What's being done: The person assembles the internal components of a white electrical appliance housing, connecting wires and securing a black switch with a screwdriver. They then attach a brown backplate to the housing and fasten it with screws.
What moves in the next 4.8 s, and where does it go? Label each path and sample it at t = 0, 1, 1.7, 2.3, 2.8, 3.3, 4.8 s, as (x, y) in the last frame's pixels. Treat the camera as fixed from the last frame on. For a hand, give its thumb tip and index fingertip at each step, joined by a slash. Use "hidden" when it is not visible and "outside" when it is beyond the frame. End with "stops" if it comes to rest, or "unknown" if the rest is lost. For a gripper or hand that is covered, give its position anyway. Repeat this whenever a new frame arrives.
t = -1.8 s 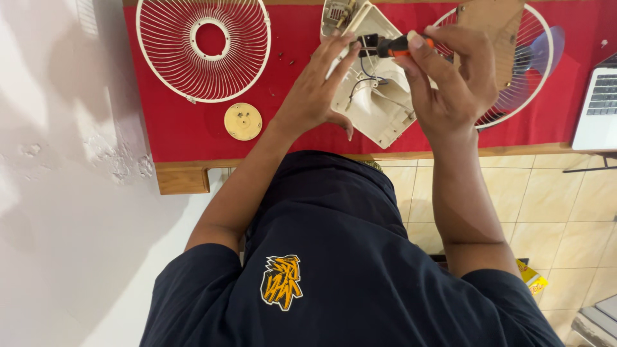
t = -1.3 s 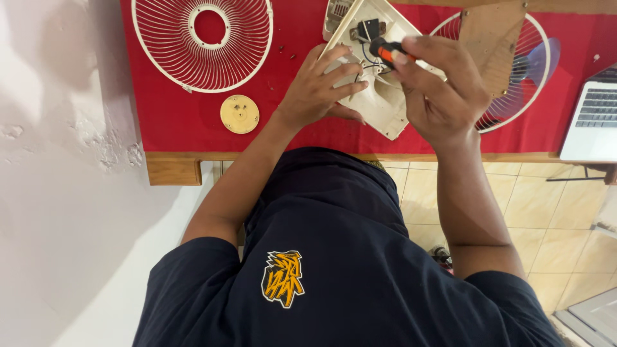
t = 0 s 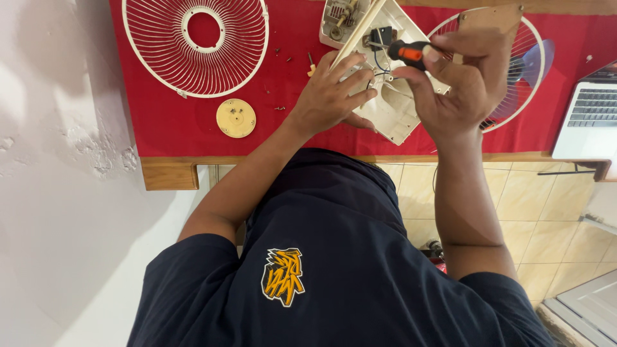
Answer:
black and orange screwdriver: (407, 53) (398, 44) stops
right hand: (397, 63)/(433, 60) (391, 65)/(420, 58) (388, 70)/(427, 59) (396, 50)/(422, 49) (394, 62)/(422, 45) (392, 58)/(424, 38) (401, 48)/(424, 49)

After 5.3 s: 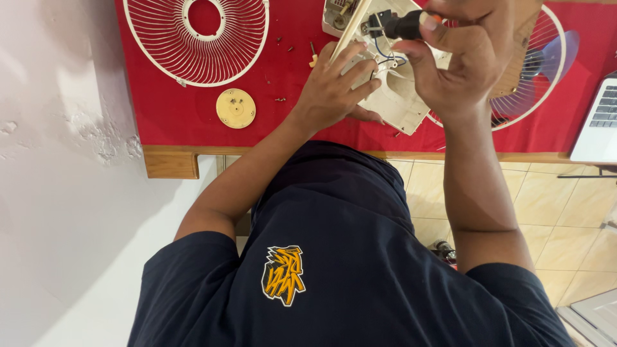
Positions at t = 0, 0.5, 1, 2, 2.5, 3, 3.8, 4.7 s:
right hand: (395, 40)/(431, 30) (395, 51)/(437, 25) (388, 47)/(422, 34) (394, 50)/(427, 37) (399, 42)/(426, 39) (403, 42)/(437, 33) (403, 31)/(431, 26) (391, 46)/(428, 31)

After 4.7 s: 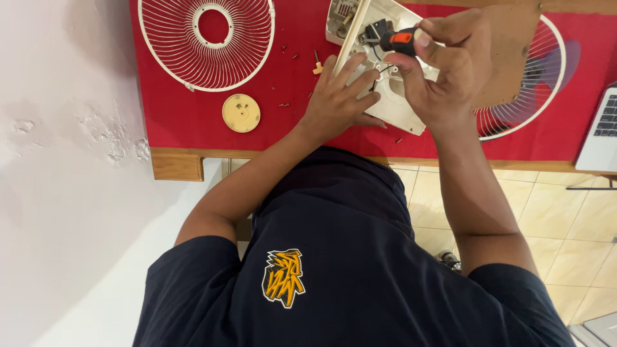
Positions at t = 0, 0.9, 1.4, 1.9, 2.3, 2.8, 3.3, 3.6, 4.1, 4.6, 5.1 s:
black and orange screwdriver: (401, 41) (400, 34) (412, 36) (571, 119) (561, 122) (550, 124) (541, 127) (537, 128) (508, 118) (476, 115) (465, 98)
white fan base housing: (393, 66) (394, 62) (392, 63) (406, 62) (402, 51) (402, 58) (391, 54) (393, 57) (390, 60) (367, 63) (346, 74)
brown backplate: (504, 50) (504, 50) (504, 50) (504, 50) (504, 50) (507, 44) (522, 53) (520, 60) (503, 49) (442, 58) (406, 60)
left hand: (382, 124)/(374, 93) (380, 121)/(375, 91) (380, 121)/(372, 90) (372, 116)/(373, 85) (370, 101)/(358, 88) (363, 63)/(366, 36) (346, 46)/(353, 12) (355, 49)/(357, 16) (350, 47)/(350, 17) (352, 47)/(349, 15) (358, 56)/(350, 13)
right hand: (387, 54)/(421, 41) (399, 40)/(426, 41) (387, 52)/(442, 41) (601, 105)/(606, 99) (487, 91)/(547, 68) (460, 77)/(536, 47) (545, 77)/(549, 78) (544, 76)/(542, 83) (542, 57)/(533, 68) (484, 66)/(483, 71) (446, 73)/(447, 76)

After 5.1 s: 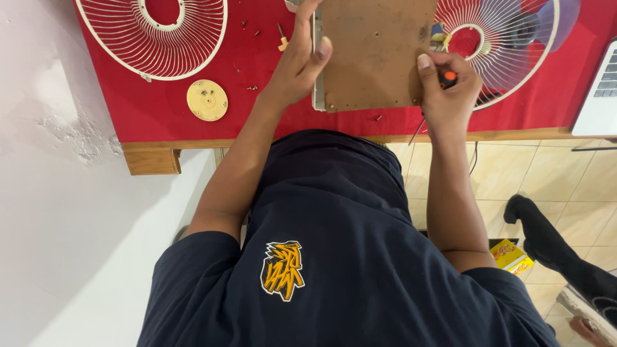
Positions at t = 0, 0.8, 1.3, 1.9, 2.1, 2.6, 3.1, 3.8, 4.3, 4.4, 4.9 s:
black and orange screwdriver: (444, 83) (426, 80) (427, 81) (429, 81) (430, 81) (411, 105) (429, 102) (410, 123) (457, 112) (435, 126) (438, 122)
white fan base housing: (319, 63) (316, 60) (315, 54) (309, 50) (308, 49) (308, 46) (307, 15) (412, 28) (351, 32) (353, 32) (356, 40)
brown backplate: (374, 46) (367, 48) (368, 49) (364, 45) (362, 44) (363, 41) (371, 31) (351, 52) outside (476, 5) (471, 7)
left hand: (328, 43)/outside (343, 52)/outside (342, 53)/outside (335, 52)/outside (334, 53)/outside (333, 50)/outside (307, 49)/outside (310, 31)/outside (306, 53)/(292, 8) (307, 52)/(295, 8) (315, 38)/(311, 21)
right hand: (424, 57)/(426, 60) (414, 50)/(423, 57) (406, 56)/(424, 38) (407, 62)/(417, 36) (404, 65)/(417, 35) (363, 115)/(388, 59) (381, 99)/(388, 78) (372, 114)/(375, 103) (503, 67)/(491, 69) (471, 74)/(468, 74) (448, 72)/(478, 53)

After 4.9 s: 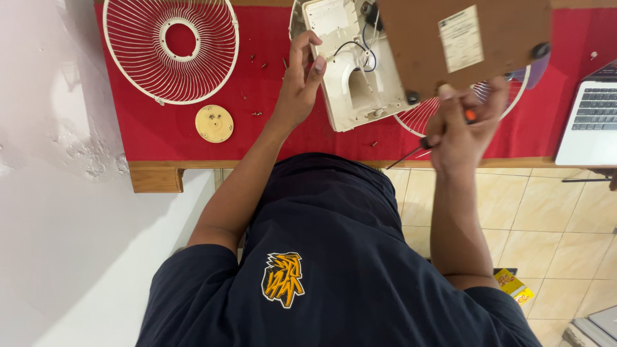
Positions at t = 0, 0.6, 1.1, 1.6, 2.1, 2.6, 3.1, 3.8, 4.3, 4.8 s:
black and orange screwdriver: (434, 138) (400, 151) (423, 158) (429, 94) (422, 111) (425, 112) (415, 125) (418, 110) (414, 130) (408, 130)
white fan base housing: (359, 62) (333, 82) (322, 85) (320, 86) (307, 59) (306, 61) (312, 86) (309, 70) (314, 67) (309, 66)
brown backplate: (463, 37) (383, 52) (368, 57) (365, 57) (359, 60) (358, 65) (361, 69) (358, 67) (365, 65) (359, 64)
left hand: (322, 58)/(318, 43) (332, 60)/(318, 37) (332, 71)/(318, 43) (324, 64)/(310, 36) (326, 65)/(295, 20) (314, 58)/(299, 21) (305, 56)/(297, 29) (338, 70)/(298, 25) (343, 65)/(308, 22) (338, 64)/(301, 20)
right hand: (443, 92)/(470, 77) (388, 113)/(403, 89) (393, 111)/(391, 129) (398, 80)/(420, 56) (386, 98)/(410, 70) (396, 95)/(412, 66) (406, 89)/(411, 68) (394, 93)/(410, 67) (401, 101)/(410, 67) (396, 101)/(394, 81)

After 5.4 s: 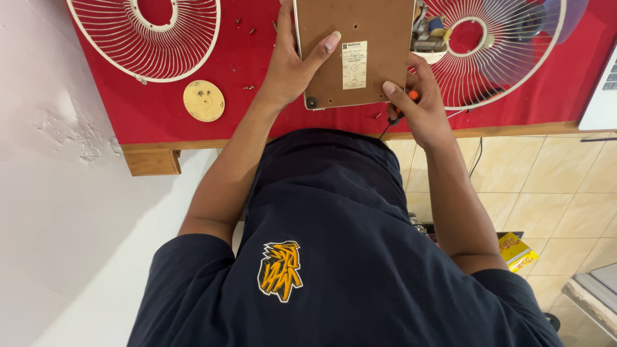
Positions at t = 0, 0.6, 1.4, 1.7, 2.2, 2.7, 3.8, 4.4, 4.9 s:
black and orange screwdriver: (401, 111) (401, 107) (411, 91) (407, 100) (415, 92) hidden hidden hidden hidden
white fan base housing: (299, 46) (355, 50) (361, 43) (363, 43) (351, 62) (312, 55) (306, 53) (316, 47) (316, 51)
brown backplate: (354, 40) (357, 41) (361, 38) (362, 39) (353, 62) (358, 62) (365, 54) (374, 53) (378, 58)
left hand: (334, 42)/outside (346, 80)/(310, 14) (337, 53)/(310, 23) (343, 58)/(315, 22) (332, 54)/(313, 26) (342, 71)/(300, 36) (340, 56)/(325, 29) (349, 56)/(337, 26) (349, 56)/(336, 27)
right hand: (386, 86)/(393, 56) (386, 75)/(392, 53) (384, 70)/(387, 60) (383, 71)/(386, 66) (395, 77)/(401, 72) (351, 138)/(359, 130) (255, 112)/(259, 88) (358, 128)/(374, 116) (375, 125)/(381, 123)

